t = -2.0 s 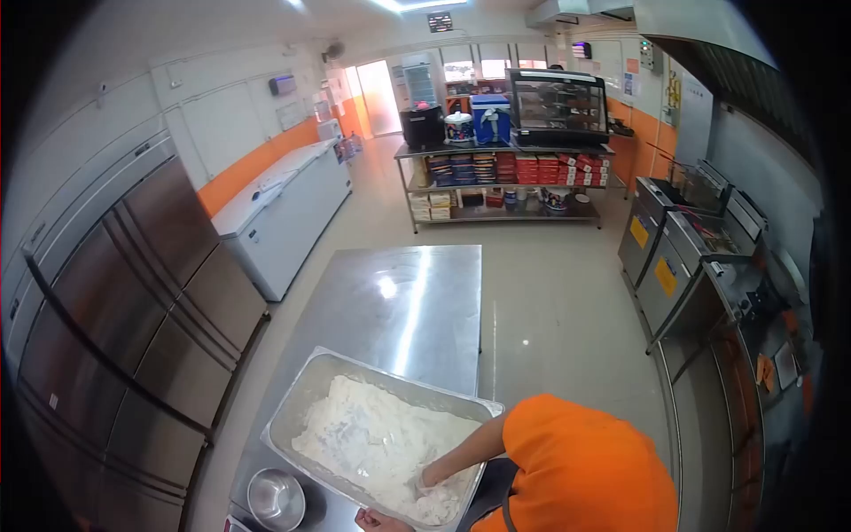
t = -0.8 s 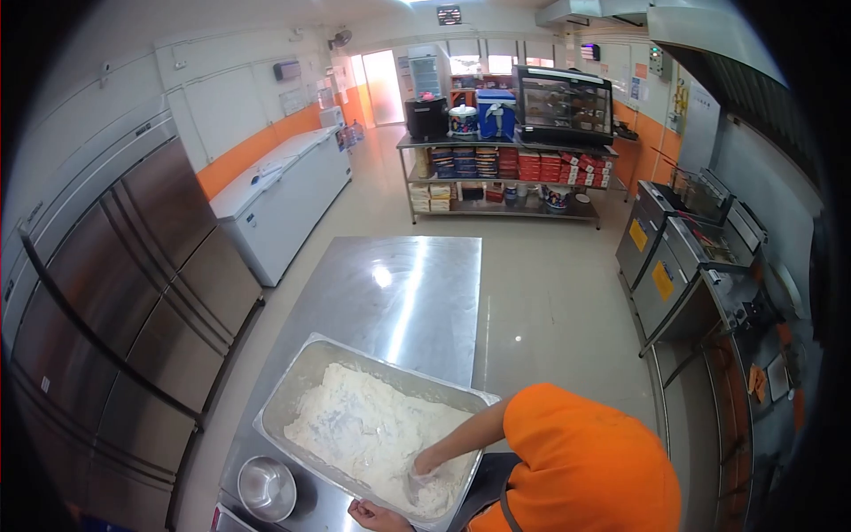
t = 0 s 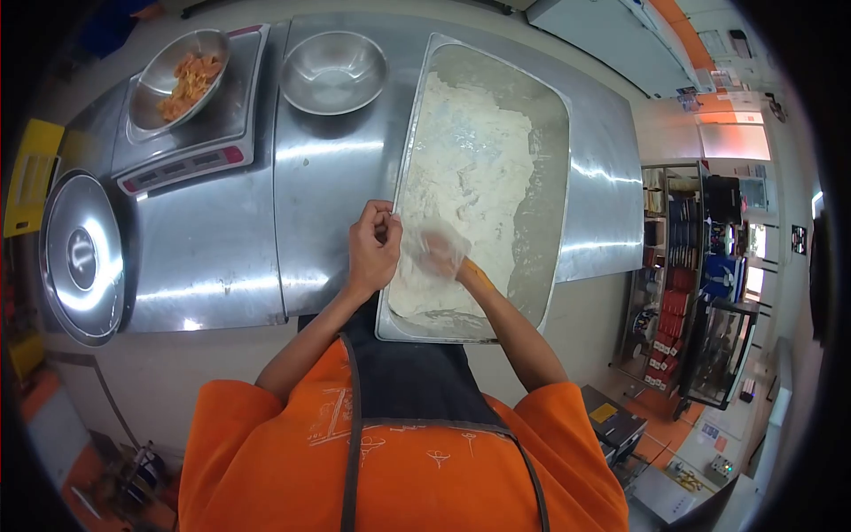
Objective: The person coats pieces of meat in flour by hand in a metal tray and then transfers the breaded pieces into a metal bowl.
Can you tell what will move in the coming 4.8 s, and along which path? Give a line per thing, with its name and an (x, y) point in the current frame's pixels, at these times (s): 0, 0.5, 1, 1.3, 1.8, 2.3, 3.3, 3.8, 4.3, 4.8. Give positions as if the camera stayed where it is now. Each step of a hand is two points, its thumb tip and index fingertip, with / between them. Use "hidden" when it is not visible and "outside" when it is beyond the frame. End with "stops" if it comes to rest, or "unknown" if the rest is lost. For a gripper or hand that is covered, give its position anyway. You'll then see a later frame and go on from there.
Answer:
flour-coated meat pieces: (425, 255) (433, 278) (435, 277) (448, 241) (435, 269) (451, 270) (426, 250) (421, 238) (443, 261) (432, 258)
right hand: (416, 249)/(412, 235) (441, 265)/(434, 244) (424, 270)/(426, 254) (474, 187)/(467, 169) (441, 252)/(430, 242) (482, 260)/(485, 252) (438, 191)/(442, 179) (415, 235)/(422, 220) (461, 264)/(464, 248) (412, 255)/(411, 237)

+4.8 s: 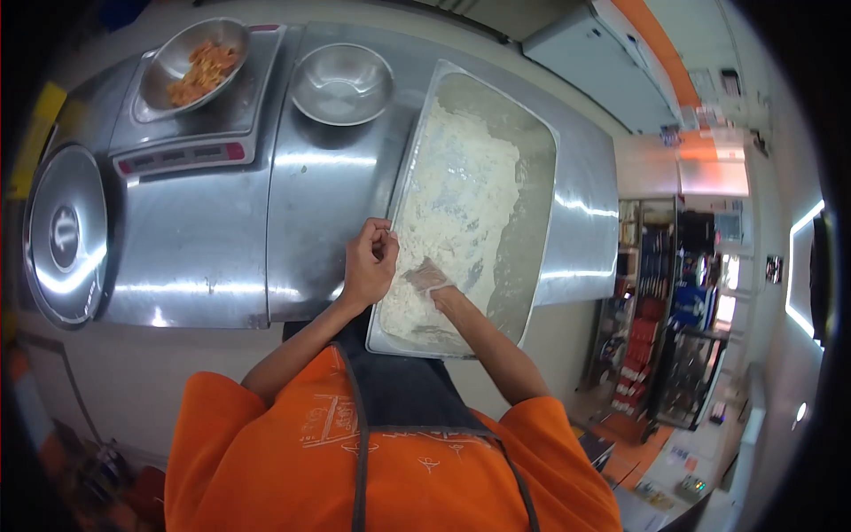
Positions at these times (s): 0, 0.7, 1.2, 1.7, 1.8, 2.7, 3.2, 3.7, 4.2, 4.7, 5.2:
flour-coated meat pieces: (418, 273) (423, 252) (399, 278) (413, 273) (408, 282) (412, 265) (400, 272) (387, 276) (395, 257) (422, 281) (411, 305)
right hand: (399, 268)/(399, 251) (407, 247)/(410, 224) (394, 278)/(398, 245) (416, 285)/(423, 282) (415, 287)/(419, 281) (418, 264)/(419, 249) (408, 274)/(401, 256) (386, 270)/(388, 260) (406, 210)/(403, 197) (438, 273)/(433, 257) (411, 287)/(412, 291)

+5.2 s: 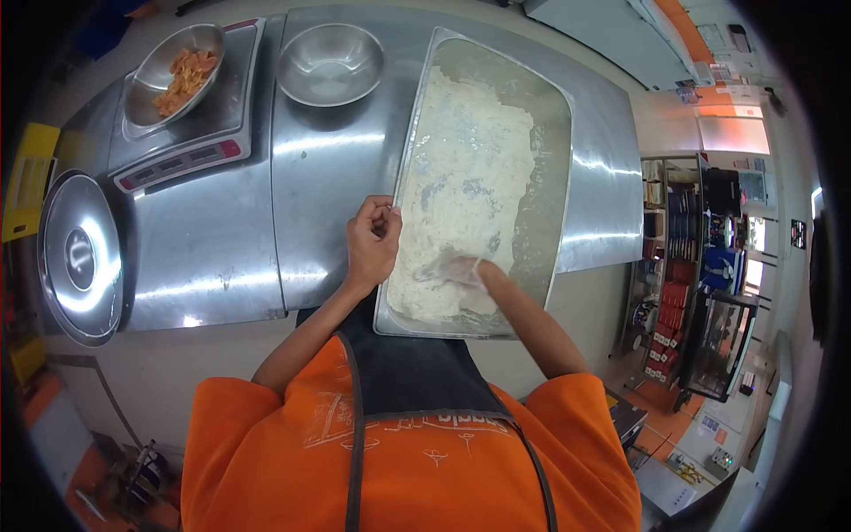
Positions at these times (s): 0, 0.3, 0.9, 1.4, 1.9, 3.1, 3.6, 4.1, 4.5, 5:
flour-coated meat pieces: (428, 282) (425, 254) (423, 234) (424, 283) (433, 244) (433, 239) (447, 256) (420, 232) (430, 233) (456, 269)
right hand: (426, 264)/(428, 267) (435, 236)/(433, 235) (407, 218)/(402, 207) (405, 255)/(405, 238) (436, 197)/(429, 187) (442, 211)/(433, 197) (457, 248)/(455, 242) (416, 237)/(414, 211) (431, 183)/(430, 171) (464, 255)/(460, 246)

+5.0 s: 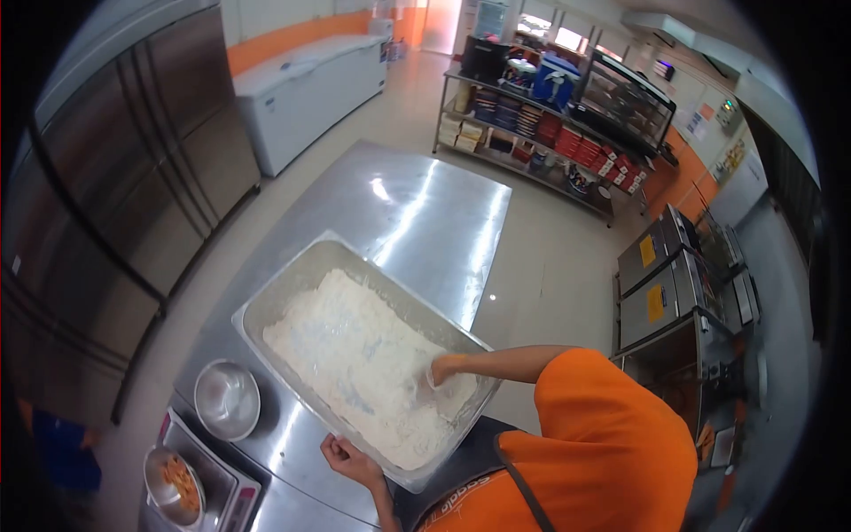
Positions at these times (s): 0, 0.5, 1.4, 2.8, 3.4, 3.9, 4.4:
flour-coated meat pieces: (415, 406) (375, 420) (411, 425) (414, 436) (388, 421) (377, 424) (368, 419)
right hand: (405, 397)/(401, 392) (388, 421)/(382, 410) (399, 423)/(397, 419) (390, 432)/(384, 430) (379, 389)/(361, 386) (371, 378)/(349, 379) (354, 423)/(339, 413)

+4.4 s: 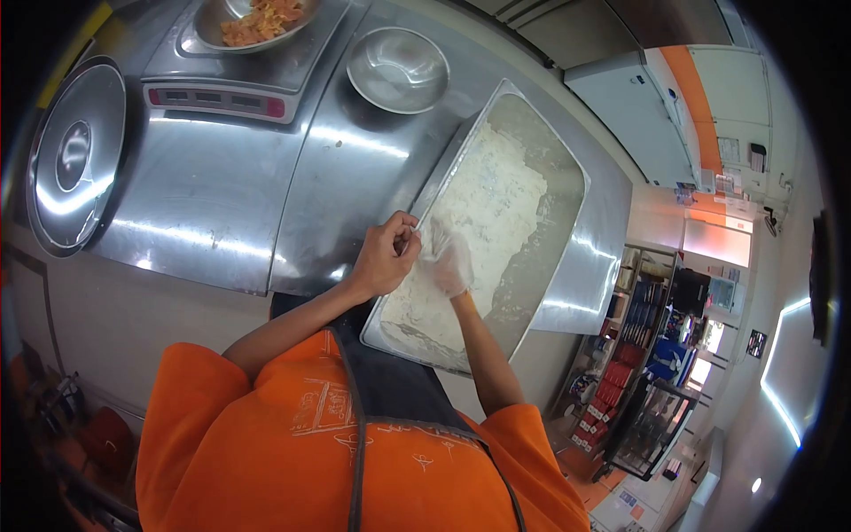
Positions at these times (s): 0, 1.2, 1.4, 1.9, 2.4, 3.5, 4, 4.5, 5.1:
flour-coated meat pieces: (431, 255) (427, 294) (430, 298) (433, 248) (441, 230) (416, 287) (405, 293) (437, 254) (437, 263)
right hand: (421, 239)/(429, 219) (451, 287)/(447, 271) (455, 303)/(450, 293) (432, 265)/(435, 242) (438, 212)/(449, 189) (421, 282)/(419, 268) (406, 269)/(406, 258) (459, 229)/(456, 214) (448, 249)/(454, 237)

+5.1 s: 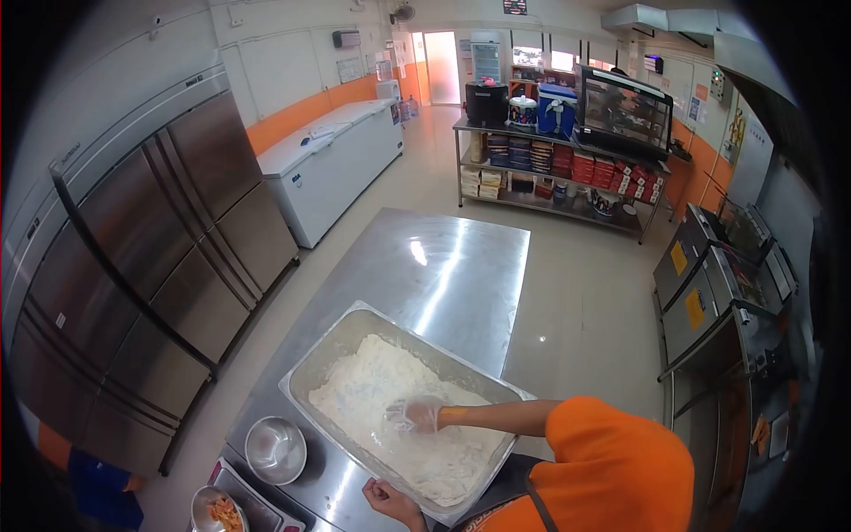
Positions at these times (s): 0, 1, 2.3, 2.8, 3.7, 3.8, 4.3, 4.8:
flour-coated meat pieces: (423, 446) (412, 449) (404, 460) (411, 456) (442, 455) (434, 465) (421, 471) (444, 472)
left hand: (379, 482)/(379, 480) (380, 482)/(374, 482) (374, 468)/(358, 463) stops
right hand: (409, 439)/(404, 429) (425, 456)/(423, 444) (404, 463)/(392, 453) (387, 449)/(378, 438) (392, 439)/(373, 423) (394, 430)/(381, 413) (406, 473)/(399, 463) (433, 475)/(428, 462)

